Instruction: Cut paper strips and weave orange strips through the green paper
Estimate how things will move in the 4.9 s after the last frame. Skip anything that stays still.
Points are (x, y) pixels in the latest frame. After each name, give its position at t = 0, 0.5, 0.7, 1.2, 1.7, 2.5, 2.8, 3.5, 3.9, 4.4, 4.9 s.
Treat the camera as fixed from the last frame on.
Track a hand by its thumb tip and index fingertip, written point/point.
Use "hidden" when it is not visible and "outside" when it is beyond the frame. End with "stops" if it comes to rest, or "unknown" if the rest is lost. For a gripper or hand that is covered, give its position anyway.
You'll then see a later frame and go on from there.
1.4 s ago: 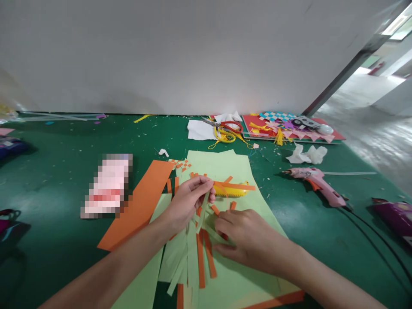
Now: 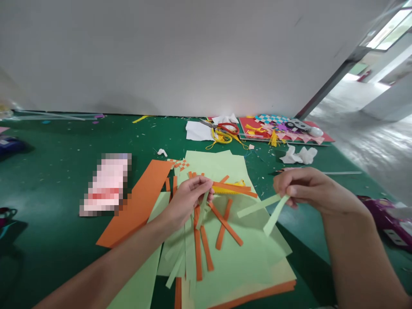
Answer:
green and orange paper weave: (209, 191) (211, 194) (211, 197) (213, 201) (213, 198) (209, 188) (209, 187) (213, 189) (213, 190) (213, 191) (216, 192)
folded green paper strip: (270, 208) (262, 210) (239, 213) (219, 215) (216, 210) (214, 199) (213, 200) (213, 205) (213, 207) (211, 205) (210, 211)
left hand: (212, 182)/(212, 191) (216, 185)/(215, 194) (220, 189)/(218, 195) (223, 195)/(221, 202) (220, 191)/(220, 198) (211, 180)/(209, 189) (211, 180)/(208, 189) (214, 182)/(216, 190) (213, 183)/(214, 192) (212, 183)/(214, 192) (215, 186)/(216, 194)
right hand: (283, 194)/(286, 200) (271, 192)/(278, 200) (255, 196)/(261, 202) (230, 198)/(230, 201) (223, 187)/(220, 186) (209, 202)/(224, 221) (208, 204)/(228, 222) (212, 201)/(228, 217) (211, 202)/(229, 215) (210, 204)/(228, 217) (214, 198)/(232, 211)

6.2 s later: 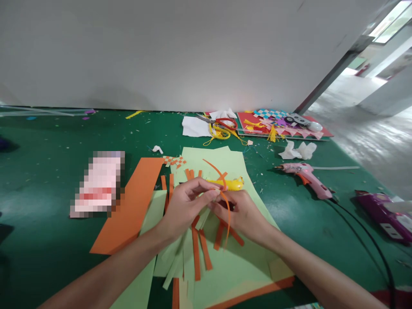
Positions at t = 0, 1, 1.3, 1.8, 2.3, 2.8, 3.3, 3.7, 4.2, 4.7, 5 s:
green and orange paper weave: (217, 194) (215, 192) (215, 192) (215, 189) (215, 190) (215, 189) (211, 186) (191, 173) (186, 172) stops
left hand: (218, 191)/(217, 193) (215, 187)/(214, 190) (215, 187)/(214, 190) (211, 185)/(212, 186) (214, 188)/(215, 190) (212, 185)/(213, 186) (209, 181)/(209, 182) (190, 166)/(191, 173) (185, 165)/(188, 172) stops
right hand: (211, 203)/(225, 213) (209, 201)/(219, 215) (209, 202)/(219, 216) (219, 195)/(221, 173) (225, 193)/(222, 185) (225, 190)/(221, 193) (227, 188)/(225, 195) (225, 188)/(220, 198) (207, 202)/(207, 205) (203, 202)/(206, 206) (205, 197)/(206, 201)

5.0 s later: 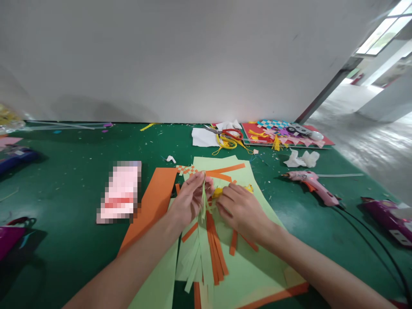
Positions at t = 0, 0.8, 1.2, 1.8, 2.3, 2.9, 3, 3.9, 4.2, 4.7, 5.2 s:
green and orange paper weave: (205, 180) (207, 179) (208, 179) (212, 182) (214, 182) (209, 179) (210, 179) (208, 178) (214, 182) (213, 182) (224, 190)
folded green paper strip: hidden (254, 157) (251, 159) (246, 162) (250, 158) (248, 162) (247, 164) (240, 168) (231, 189) (235, 190) (228, 198)
left hand: (204, 175)/(206, 179) (207, 174)/(206, 178) (206, 174)/(207, 178) (213, 179)/(211, 182) (213, 178)/(213, 183) (209, 176)/(207, 178) (210, 176)/(208, 179) (206, 172)/(205, 176) (212, 178)/(211, 181) (211, 176)/(211, 179) (223, 186)/(222, 188)
right hand: (220, 203)/(221, 207) (262, 167)/(261, 175) (261, 169)/(261, 175) (255, 174)/(252, 179) (257, 173)/(253, 174) (255, 175)/(252, 179) (255, 176)/(252, 179) (250, 179)/(248, 182) (248, 183)/(242, 186) (240, 189)/(234, 195) (229, 202)/(226, 193)

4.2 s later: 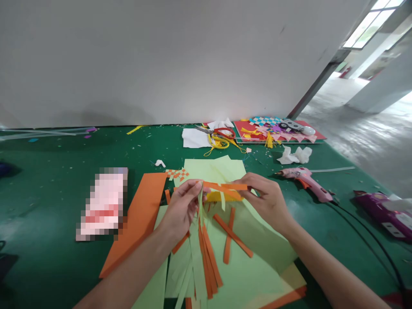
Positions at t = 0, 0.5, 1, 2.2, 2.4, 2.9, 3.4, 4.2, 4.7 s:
green and orange paper weave: (203, 188) (203, 188) (214, 197) (217, 199) stops
folded green paper strip: (222, 195) (226, 196) (218, 206) (218, 212) (217, 212) hidden hidden hidden hidden
left hand: (201, 184)/(201, 187) (200, 182)/(200, 185) (213, 193)/(212, 195) (213, 195)/(214, 196) (213, 194)/(213, 196) (215, 196)/(216, 196) stops
right hand: (240, 187)/(234, 191) (231, 194)/(226, 200) (219, 211)/(216, 200) (221, 202)/(224, 213) (222, 202)/(224, 214) (222, 202)/(227, 217) (221, 203)/(224, 216) (217, 209)/(223, 221) (217, 209)/(221, 220)

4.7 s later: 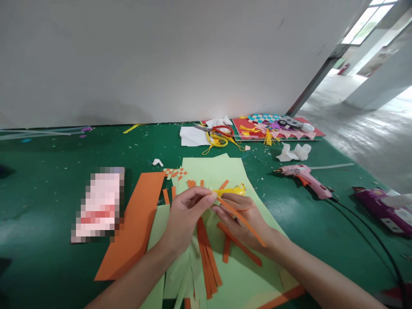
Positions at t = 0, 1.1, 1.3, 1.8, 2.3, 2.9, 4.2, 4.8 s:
green and orange paper weave: (217, 200) (219, 201) (216, 198) (221, 199) (220, 202) (221, 201) (210, 195) (210, 194)
folded orange paper strip: (240, 245) (240, 245) (240, 245) (240, 245) (240, 245) (240, 245) (245, 252) (234, 247)
left hand: (213, 196)/(213, 198) (216, 198)/(219, 203) (214, 196)/(218, 203) (218, 197)/(220, 198) (220, 197)/(222, 216) (214, 196)/(214, 214) (209, 188)/(208, 203) (208, 187)/(208, 203)
right hand: (215, 208)/(220, 219) (214, 211)/(212, 217) (213, 211)/(220, 212) (230, 205)/(221, 203) (230, 212)/(222, 206) (223, 203)/(219, 211) (240, 245)/(239, 242) (261, 244)/(256, 248)

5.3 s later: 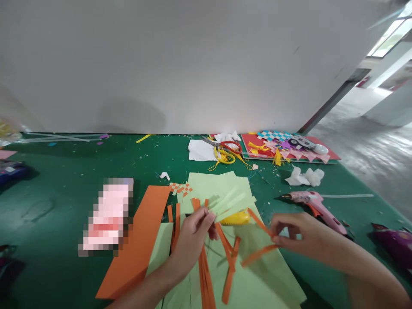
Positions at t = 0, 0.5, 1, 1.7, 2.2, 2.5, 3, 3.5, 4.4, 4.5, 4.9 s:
green and orange paper weave: (218, 217) (221, 225) (223, 233) (228, 241) (229, 242) (230, 241) (229, 242) (230, 244) (230, 243) (230, 243) (227, 235)
folded orange paper strip: (265, 240) (290, 214) (281, 179) (268, 206) (273, 209) (269, 213) (262, 210) (256, 211) (259, 221) (257, 222) (248, 215)
left hand: (215, 212)/(213, 229) (220, 221)/(213, 238) (224, 229)/(216, 243) (227, 232)/(221, 248) (228, 235)/(221, 250) (228, 234)/(221, 251) (229, 236)/(222, 251) (229, 238)/(223, 254) (229, 236)/(223, 251) (229, 236)/(223, 251) (224, 232)/(222, 244)
right hand: (276, 238)/(276, 242) (275, 197)/(271, 193) (279, 150)/(272, 154) (265, 203)/(262, 208) (273, 202)/(272, 209) (267, 208)/(266, 216) (260, 209)/(258, 216) (256, 209)/(248, 211) (261, 221)/(254, 226) (258, 221)/(251, 224) (247, 214)/(241, 217)

